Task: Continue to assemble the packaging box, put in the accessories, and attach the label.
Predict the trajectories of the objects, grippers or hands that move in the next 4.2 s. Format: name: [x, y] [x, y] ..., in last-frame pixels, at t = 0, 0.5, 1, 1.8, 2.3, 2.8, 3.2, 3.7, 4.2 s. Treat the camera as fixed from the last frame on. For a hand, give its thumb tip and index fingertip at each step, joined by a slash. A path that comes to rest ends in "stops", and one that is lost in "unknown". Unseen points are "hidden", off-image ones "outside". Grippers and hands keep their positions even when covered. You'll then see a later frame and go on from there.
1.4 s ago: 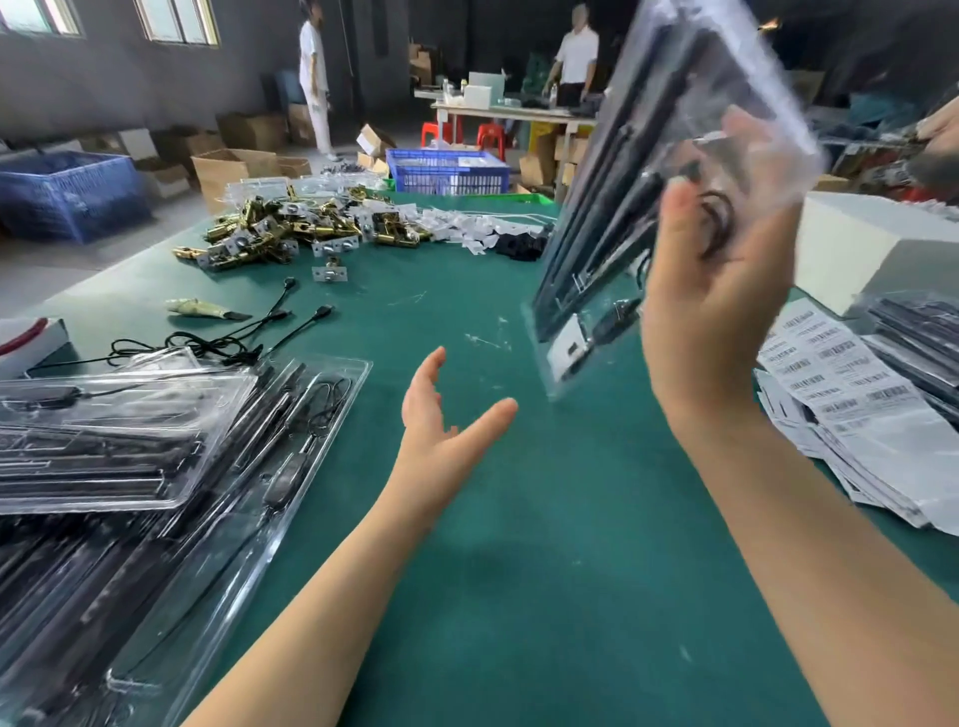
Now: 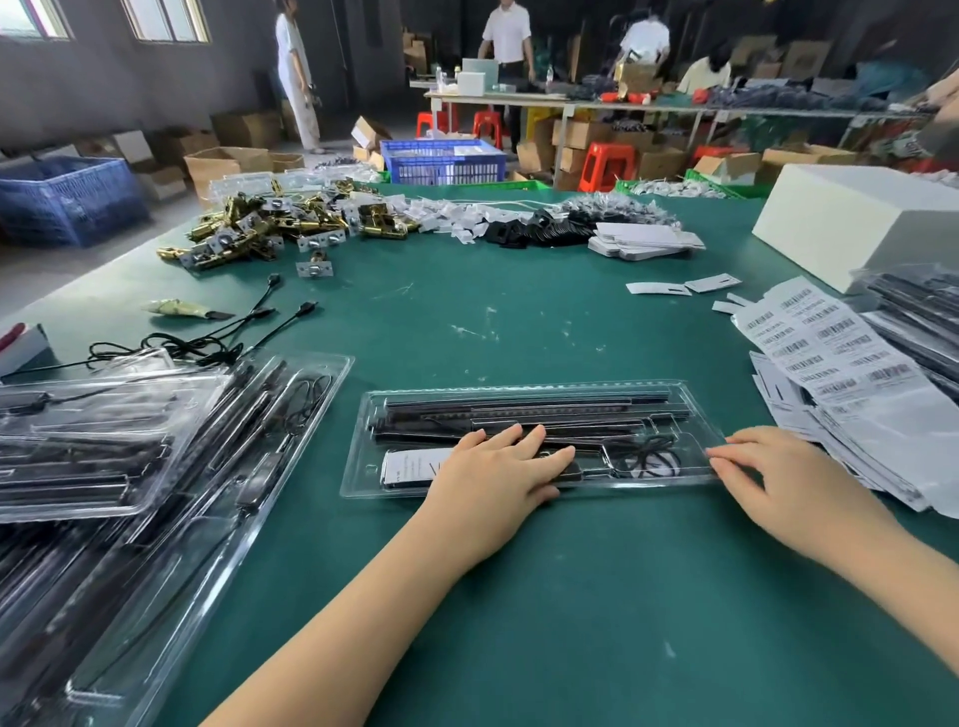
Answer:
clear plastic blister pack with black rods and cable: [532, 438] [534, 437] [530, 440] [537, 416] [569, 387] [577, 389] [578, 387] [580, 393] [567, 392]
left hand: [555, 475]/[570, 436] [557, 479]/[574, 438] [557, 475]/[574, 438] [544, 469]/[558, 430] [506, 414]/[474, 355] [428, 391]/[413, 356] [427, 390]/[409, 351] [430, 391]/[408, 348] [420, 386]/[399, 346]
right hand: [720, 469]/[710, 463] [717, 466]/[715, 451] [717, 472]/[715, 461] [703, 405]/[695, 406] [739, 412]/[730, 399] [759, 411]/[760, 395] [759, 416]/[760, 400] [759, 424]/[771, 413] [753, 424]/[758, 413]

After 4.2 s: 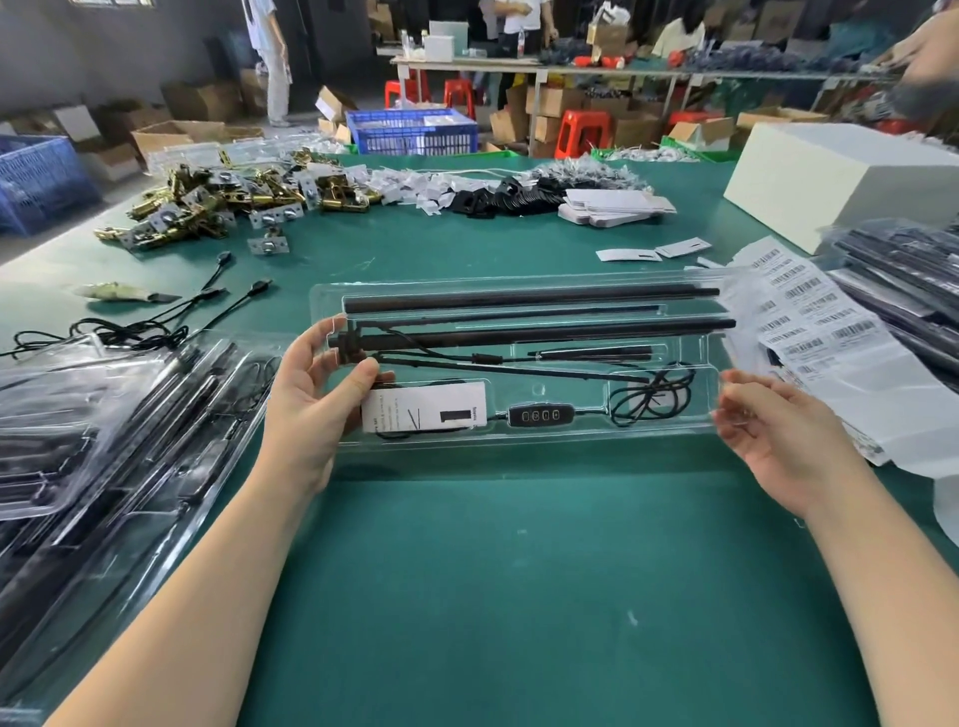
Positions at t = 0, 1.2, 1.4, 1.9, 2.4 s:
clear plastic blister pack with black rods and cable: [527, 363] [554, 353] [546, 348] [555, 350] [556, 355]
left hand: [372, 363]/[348, 321] [381, 398]/[379, 352] [379, 399]/[377, 355] [418, 386]/[437, 377] [456, 417]/[461, 388]
right hand: [718, 388]/[722, 376] [738, 379]/[750, 368] [734, 375]/[739, 361] [750, 357]/[727, 359] [613, 349]/[608, 362]

